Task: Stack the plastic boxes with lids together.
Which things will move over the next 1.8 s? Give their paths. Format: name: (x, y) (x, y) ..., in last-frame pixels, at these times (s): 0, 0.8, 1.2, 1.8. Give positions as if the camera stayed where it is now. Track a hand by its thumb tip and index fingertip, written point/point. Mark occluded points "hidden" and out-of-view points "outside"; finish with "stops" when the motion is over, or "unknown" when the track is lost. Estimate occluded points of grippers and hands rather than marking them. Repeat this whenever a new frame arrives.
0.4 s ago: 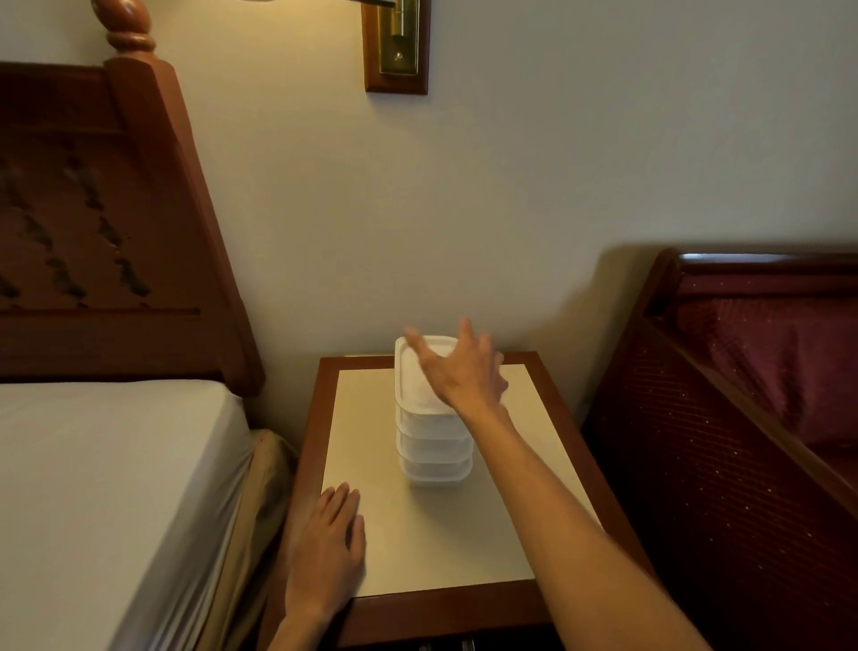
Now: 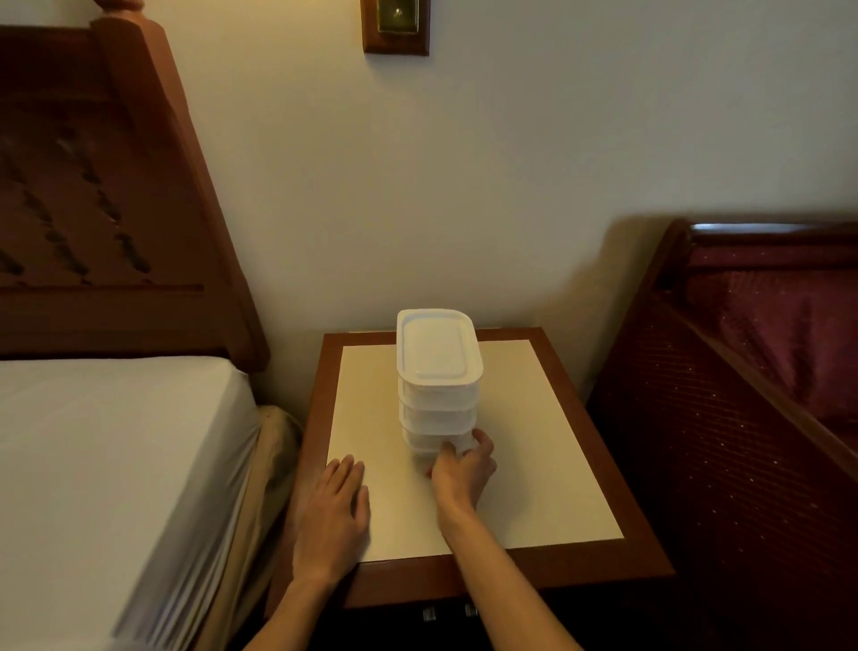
stack of white lidded plastic boxes: (438, 385) (413, 413) (397, 401) (377, 328)
left hand: (366, 484)/(359, 456) (378, 479)/(349, 442) (358, 459)/(352, 453) (345, 368)/(351, 403)
right hand: (444, 445)/(470, 430) (466, 427)/(458, 425) (452, 438)/(437, 439) (426, 358)/(427, 387)

